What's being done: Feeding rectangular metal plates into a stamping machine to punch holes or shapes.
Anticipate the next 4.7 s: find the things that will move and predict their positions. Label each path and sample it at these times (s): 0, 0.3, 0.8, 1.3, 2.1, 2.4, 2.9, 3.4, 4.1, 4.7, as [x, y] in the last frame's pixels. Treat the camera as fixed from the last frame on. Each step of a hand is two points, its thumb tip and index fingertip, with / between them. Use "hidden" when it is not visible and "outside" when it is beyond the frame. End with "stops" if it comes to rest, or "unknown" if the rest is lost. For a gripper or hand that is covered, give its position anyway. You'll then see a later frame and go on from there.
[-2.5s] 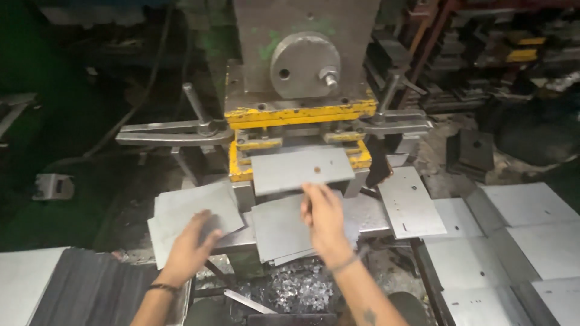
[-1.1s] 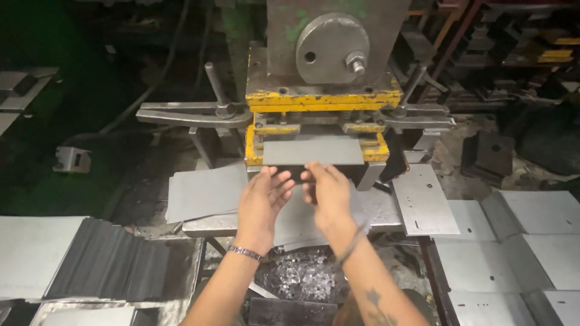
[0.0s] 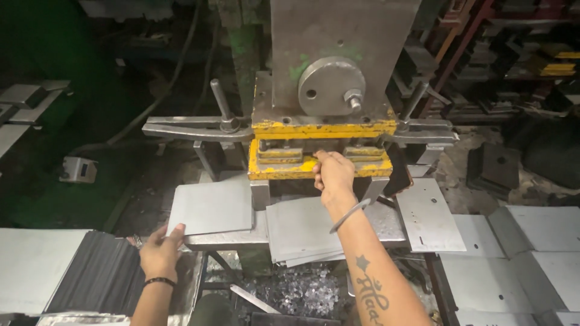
grey rectangular metal plate: [317, 156] [314, 156] [319, 164] [306, 230] [306, 230] [306, 230] [306, 230] [306, 230] [306, 230] hidden
grey rectangular metal plate: [211, 207] [211, 214] [202, 212] [205, 215] [324, 190] [317, 163] [306, 159] [308, 156] [305, 157] [320, 210]
left hand: [180, 227]/[170, 227] [168, 226]/[171, 232] [164, 242]/[172, 246] [173, 251]/[174, 255] [267, 204]/[278, 206] [255, 179]/[268, 181] [219, 190]/[225, 186] [183, 225]/[176, 228] [174, 241]/[178, 248] [181, 263]/[183, 259]
right hand: [319, 153]/[317, 157] [319, 151]/[321, 152] [327, 170]/[329, 177] [316, 265]/[311, 285] [313, 227]/[306, 225] [314, 170]/[312, 175] [315, 154]/[315, 158] [317, 152]/[318, 160] [318, 153]/[317, 156] [332, 245]/[332, 250]

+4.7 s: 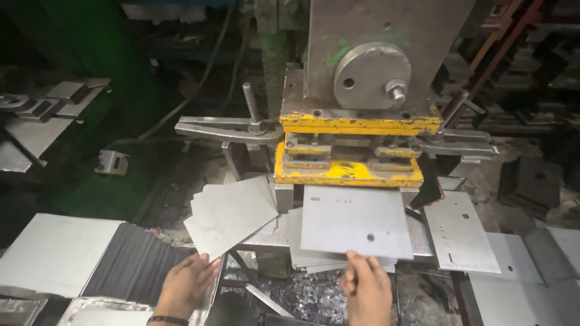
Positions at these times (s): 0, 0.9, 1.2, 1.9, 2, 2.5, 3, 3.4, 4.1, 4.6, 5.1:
grey rectangular metal plate: [355, 222] [343, 243] [343, 243] [343, 243] [343, 243] [343, 243] [343, 243] [343, 243] [343, 243] hidden hidden
grey rectangular metal plate: [231, 217] [211, 220] [322, 200] [335, 163] [336, 162] [340, 162] [342, 165] [351, 167] [354, 186] [337, 243] [337, 243]
grey rectangular metal plate: hidden hidden [225, 222] [225, 222] [225, 222] [226, 221] [224, 214] [208, 208] [248, 179] [354, 193] [352, 195]
left hand: [202, 259]/[203, 256] [167, 254]/[182, 255] [263, 217]/[276, 219] [271, 251]/[281, 253] [264, 263]/[272, 262] [177, 257]/[202, 260] [180, 244]/[189, 243] [173, 246]/[179, 242] [187, 208]/[196, 208] [296, 207]/[303, 208] [300, 208]/[305, 208]
right hand: [354, 255]/[354, 259] [333, 269]/[327, 286] [329, 256]/[326, 239] [340, 158]/[339, 161] [345, 159]/[342, 161] [345, 159]/[341, 164] [349, 160]/[350, 159] [347, 167]/[347, 167] [354, 207]/[355, 214] [352, 228]/[343, 224] [352, 220]/[342, 224]

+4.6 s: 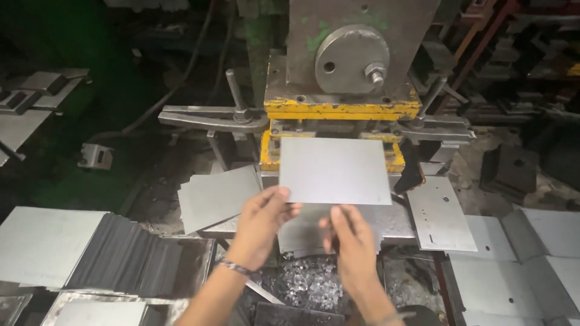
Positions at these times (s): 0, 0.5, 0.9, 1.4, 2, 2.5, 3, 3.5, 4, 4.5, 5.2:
grey rectangular metal plate: [334, 171] [334, 172] [325, 146] [327, 146] [328, 146] [331, 146] [322, 220] stops
grey rectangular metal plate: [220, 197] [220, 197] [220, 197] [220, 197] [225, 198] [226, 200] [227, 193] [333, 193] [327, 147] [327, 145] [330, 142]
left hand: [282, 191]/[289, 193] [286, 192]/[292, 193] [258, 190]/[265, 186] [241, 168]/[241, 164] [258, 242]/[250, 205] [261, 242]/[251, 200] [233, 223]/[239, 199] [274, 190]/[279, 191] [270, 175]/[275, 173] [251, 183]/[239, 173] [268, 245]/[252, 203]
right hand: [337, 210]/[328, 206] [337, 202]/[328, 207] [328, 145]/[325, 145] [335, 141]/[330, 147] [337, 143]/[330, 149] [334, 148]/[330, 151] [337, 261]/[333, 281] [319, 244]/[311, 238] [328, 146]/[324, 147] [332, 143]/[329, 150] [339, 142]/[342, 147]

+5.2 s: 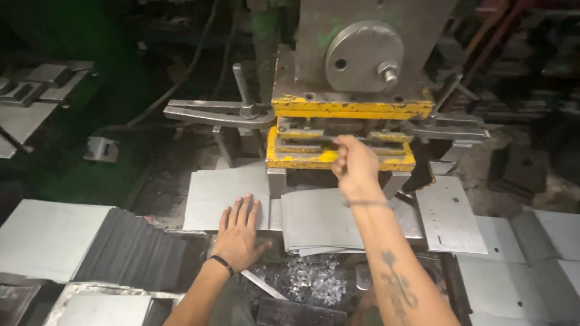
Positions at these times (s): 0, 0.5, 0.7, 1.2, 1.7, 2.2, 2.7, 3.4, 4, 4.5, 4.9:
grey rectangular metal plate: [333, 141] [335, 220] stops
grey rectangular metal plate: [227, 198] [226, 200] [227, 201] [204, 184] [222, 194] [222, 191] [224, 185] [225, 205] [313, 206] [334, 146] [330, 145]
left hand: [269, 244]/[254, 201] [263, 231]/[246, 200] [214, 214]/[179, 202] [159, 184]/[163, 188] [252, 230]/[237, 206] [174, 195]/[177, 198] [183, 184]/[179, 185] [186, 231]/[192, 224] [260, 218]/[268, 207] [276, 173]/[284, 172] [233, 179]/[238, 176]
right hand: [343, 141]/[346, 146] [351, 248]/[342, 266] [355, 252]/[346, 269] [347, 263]/[338, 277] [344, 265]/[336, 279] [351, 269]/[343, 282] [342, 267]/[333, 279] [324, 265]/[315, 275] [324, 254]/[319, 238] [332, 149]/[330, 152] [337, 142]/[335, 144]

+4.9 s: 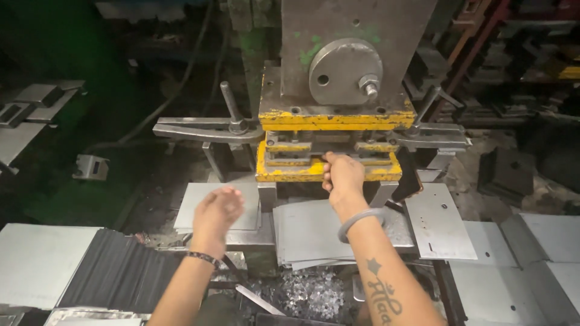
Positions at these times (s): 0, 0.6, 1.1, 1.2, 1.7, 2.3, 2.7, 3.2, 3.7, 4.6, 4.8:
grey rectangular metal plate: [322, 158] [320, 158] [324, 156] [326, 151] [330, 227] [317, 231] [317, 231] [317, 231] [317, 231] hidden hidden
grey rectangular metal plate: [212, 205] [218, 211] [200, 223] [205, 230] [224, 217] [326, 159] [322, 157] [324, 156] [324, 149] [317, 233] [317, 233]
grey rectangular metal plate: hidden hidden hidden hidden hidden [219, 216] [219, 216] [214, 215] [207, 231] [335, 191] [329, 164]
left hand: [227, 194]/[232, 192] [176, 226]/[178, 228] [153, 242]/[160, 246] [158, 250]/[166, 256] [171, 250]/[183, 247] [264, 196]/[274, 192] [204, 207]/[208, 205] [172, 234]/[170, 235] [165, 264]/[172, 263] [286, 210]/[292, 209] [278, 191]/[285, 189]
right hand: [329, 155]/[326, 156] [329, 155]/[323, 162] [332, 154]/[334, 157] [335, 146]/[340, 152] [338, 260]/[329, 268] [322, 163]/[321, 166] [327, 155]/[327, 160] [330, 154]/[324, 161] [333, 153]/[328, 154] [333, 227]/[326, 228] [328, 173]/[323, 179]

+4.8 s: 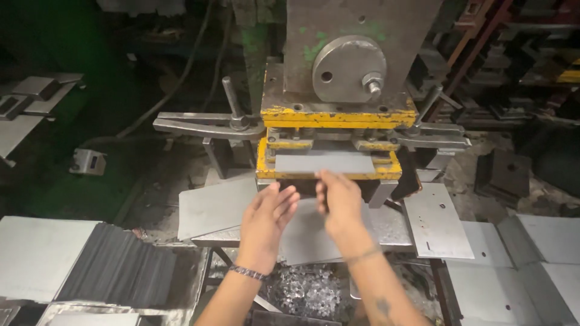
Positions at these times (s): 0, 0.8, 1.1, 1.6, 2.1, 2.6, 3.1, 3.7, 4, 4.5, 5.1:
grey rectangular metal plate: [324, 163] [319, 155] [318, 155] [321, 152] [330, 222] [314, 229] [314, 229] [314, 229] [314, 229] [314, 229] hidden
grey rectangular metal plate: [216, 207] [216, 207] [219, 207] [214, 211] [194, 216] [330, 178] [318, 156] [319, 155] [320, 154] [324, 144] [335, 226]
grey rectangular metal plate: hidden hidden hidden hidden hidden [216, 208] [216, 208] [220, 210] [214, 210] [204, 218] [255, 214]
left hand: [273, 189]/[280, 187] [178, 226]/[164, 226] [180, 230]/[181, 235] [171, 231]/[178, 237] [145, 250]/[155, 251] [280, 198]/[287, 196] [245, 210]/[252, 203] [187, 229]/[185, 234] [171, 229]/[179, 239] [166, 250]/[172, 255] [200, 235]/[210, 235]
right hand: [324, 172]/[319, 177] [327, 152]/[323, 158] [326, 152]/[321, 159] [329, 148]/[328, 152] [338, 252]/[335, 266] [330, 204]/[322, 208] [321, 155]/[321, 158] [324, 153]/[323, 161] [325, 153]/[323, 160] [331, 144]/[328, 147] [340, 256]/[332, 273]

